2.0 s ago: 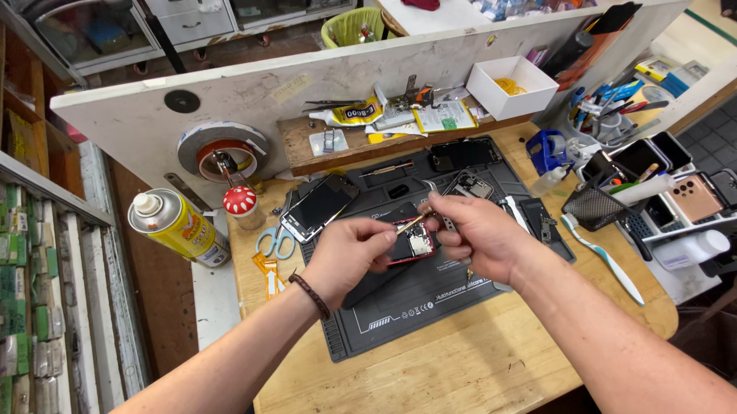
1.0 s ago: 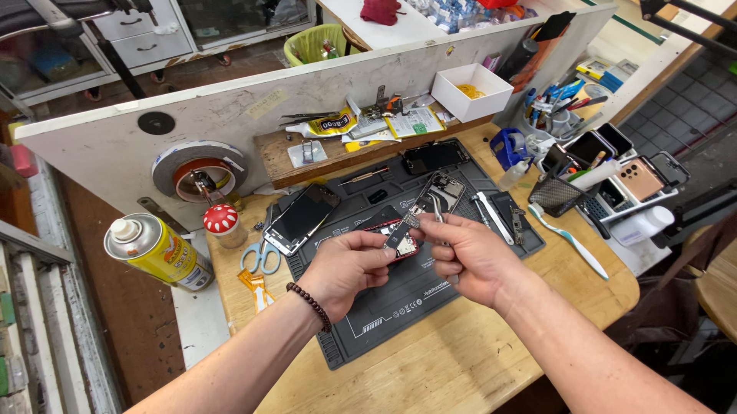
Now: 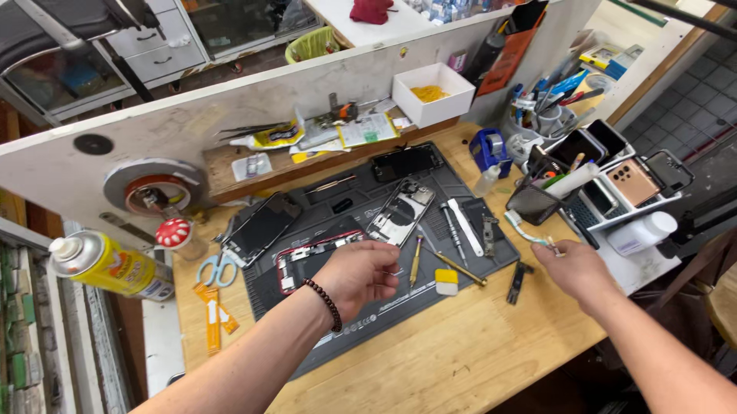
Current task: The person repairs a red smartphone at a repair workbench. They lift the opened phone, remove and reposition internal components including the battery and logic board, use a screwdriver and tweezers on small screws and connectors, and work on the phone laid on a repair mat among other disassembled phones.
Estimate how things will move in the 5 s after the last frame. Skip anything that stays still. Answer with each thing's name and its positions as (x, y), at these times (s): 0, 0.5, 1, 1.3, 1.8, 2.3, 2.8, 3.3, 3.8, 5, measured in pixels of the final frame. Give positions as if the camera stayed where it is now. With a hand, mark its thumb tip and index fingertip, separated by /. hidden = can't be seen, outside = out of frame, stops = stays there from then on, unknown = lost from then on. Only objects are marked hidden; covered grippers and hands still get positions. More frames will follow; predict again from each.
L-shaped logic board with exposed chips: (488, 235) (488, 235) (517, 218) (530, 211) (431, 217) (395, 231) (392, 224) (388, 235) (388, 244) (391, 268)
curved metal tweezers: (548, 245) hidden hidden hidden (580, 232) stops
opened red smartphone: (320, 260) (320, 260) (320, 260) (320, 260) (320, 260) (320, 260) (320, 260) (320, 260) (320, 260) (387, 229)
left hand: (394, 254)/(397, 256) (454, 220)/(453, 222) (459, 224)/(456, 228) (463, 225)/(460, 229) (430, 223)/(437, 212) (356, 242)/(376, 232) (356, 231)/(375, 216) (354, 236)/(372, 229) (360, 240)/(376, 236) (370, 220)/(358, 193)
right hand: (539, 250)/(546, 257) (546, 212)/(542, 195) (549, 197)/(547, 191) (560, 193)/(562, 189) (456, 201)/(456, 195) (402, 235)/(395, 199) (402, 223)/(399, 196) (409, 217)/(401, 221) (406, 222)/(401, 230) (407, 257)/(405, 265)

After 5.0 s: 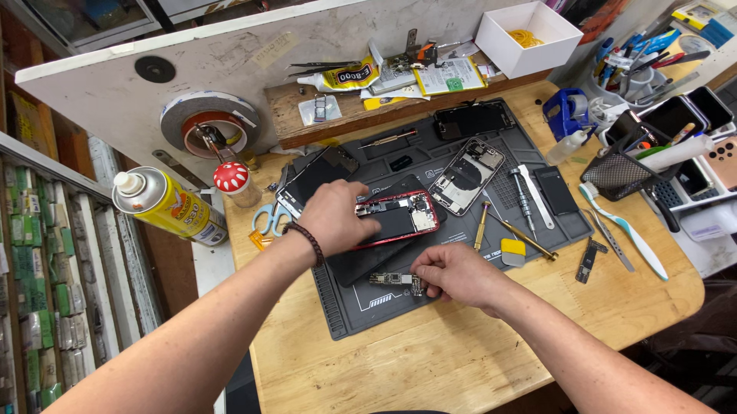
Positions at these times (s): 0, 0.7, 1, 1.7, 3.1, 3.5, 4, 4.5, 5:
L-shaped logic board with exposed chips: (397, 281) (379, 274) stops
opened red smartphone: (394, 219) (403, 193) (403, 180) (403, 176) (400, 185) stops
left hand: (377, 227)/(365, 192) (396, 236)/(358, 198) (360, 185)/(375, 176) (359, 185)/(369, 164) (364, 199)/(379, 179) (364, 202)/(381, 181) (367, 201)/(383, 181) (367, 201)/(383, 183) (362, 201)/(379, 177)
right hand: (418, 272)/(414, 279) (413, 203)/(399, 212) (433, 173)/(413, 179) (430, 167)/(407, 164) (424, 177)/(423, 156) (423, 177)/(421, 160) (428, 182)/(420, 169) (426, 186)/(421, 175) (423, 190)/(417, 174)

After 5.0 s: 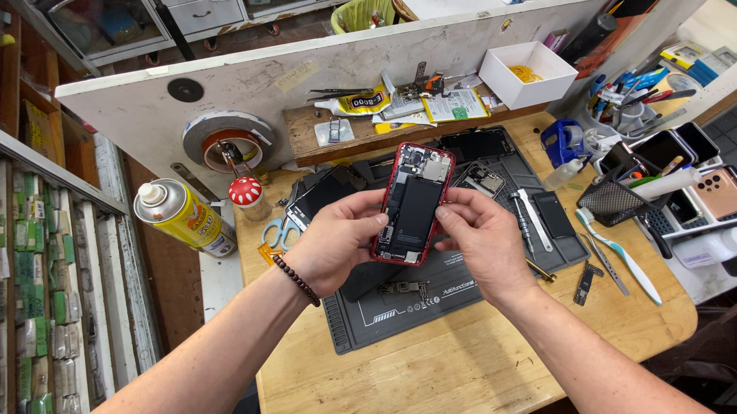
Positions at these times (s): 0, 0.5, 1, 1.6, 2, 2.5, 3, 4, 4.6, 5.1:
L-shaped logic board with exposed chips: (404, 287) (404, 287) (404, 287) (404, 287) (404, 287) (404, 287) (404, 288) (388, 247) (380, 207) (375, 213)
opened red smartphone: (412, 205) (416, 199) (405, 208) (403, 207) (401, 213) (390, 204) (388, 233) (386, 241) stops
left hand: (384, 217)/(399, 195) (382, 217)/(399, 194) (373, 214)/(390, 196) (371, 208)/(390, 188) (368, 205)/(384, 194) (387, 248)/(353, 178) (381, 275)/(360, 201) (383, 252)/(377, 236) (371, 219)/(362, 210) (366, 223)/(357, 215)
right hand: (442, 209)/(435, 194) (442, 207)/(439, 193) (435, 205)/(426, 199) (434, 206)/(427, 202) (433, 212)/(429, 211) (420, 233)/(417, 230) (413, 296)/(414, 276) (403, 251)/(404, 240) (428, 226)/(428, 215) (404, 221)/(404, 210)

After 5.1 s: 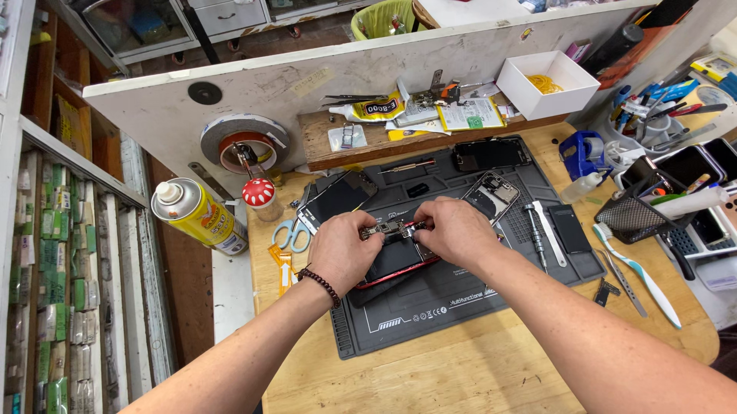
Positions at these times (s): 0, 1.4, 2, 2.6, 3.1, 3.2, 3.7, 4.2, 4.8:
L-shaped logic board with exposed chips: (389, 230) (420, 217) (398, 235) (392, 231) (394, 239) (396, 239) (396, 236) (402, 235) (402, 237)
curved metal tweezers: (625, 286) (611, 263) (530, 256) (429, 247) stops
left hand: (379, 235)/(371, 226) (404, 226)/(396, 218) (390, 240)/(380, 233) (385, 237)/(375, 229) (380, 245)/(375, 236) (382, 245)/(377, 237) (385, 243)/(378, 234) (391, 241)/(381, 234) (390, 243)/(383, 238)
right hand: (419, 234)/(419, 222) (620, 268)/(624, 255) (546, 231)/(560, 219) (434, 256)/(437, 249) (435, 253)/(435, 244) stops

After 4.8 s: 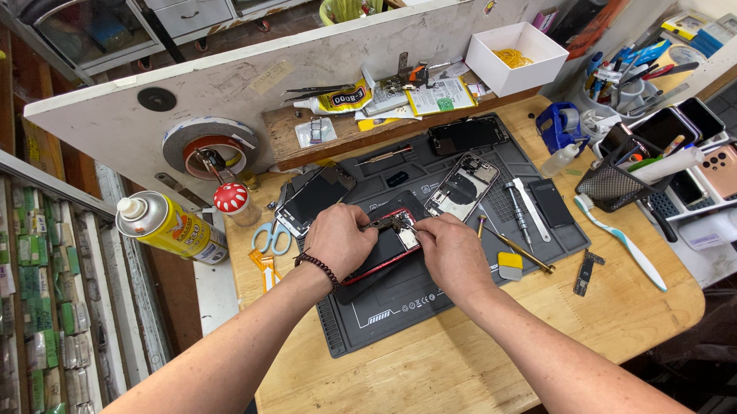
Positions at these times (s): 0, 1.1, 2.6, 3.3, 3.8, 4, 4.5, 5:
curved metal tweezers: (409, 228) (407, 239) (413, 234) (405, 244) (407, 244) (411, 244) (424, 246) (423, 229)
right hand: (420, 232)/(417, 228) (410, 248)/(412, 243) (422, 240)/(420, 228) (411, 256)/(409, 241) (412, 257)/(412, 242) (417, 254)/(415, 242) (430, 254)/(428, 242) (427, 235)/(424, 223)

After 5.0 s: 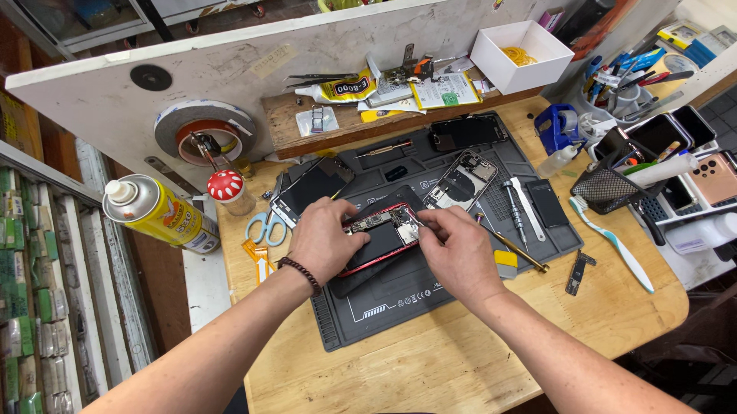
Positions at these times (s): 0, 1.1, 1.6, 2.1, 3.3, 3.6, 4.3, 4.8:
L-shaped logic board with exposed chips: (377, 220) (371, 218) (372, 219) (370, 220) (370, 221) (362, 227) (364, 220) (362, 219)
curved metal tweezers: (419, 223) (370, 237) (374, 236) (371, 239) (368, 243) (375, 228) (366, 211) (365, 206)
left hand: (364, 238)/(353, 215) (347, 230)/(347, 222) (348, 231)/(348, 223) (347, 235)/(349, 226) (348, 236)/(345, 228) (349, 240)/(342, 232) (348, 237)/(340, 231) (348, 234)/(340, 230)
right hand: (423, 229)/(420, 217) (379, 243)/(373, 233) (383, 242)/(375, 234) (383, 246)/(375, 237) (384, 251)/(373, 242) (387, 237)/(377, 224) (376, 209)/(369, 206) (373, 207)/(373, 203)

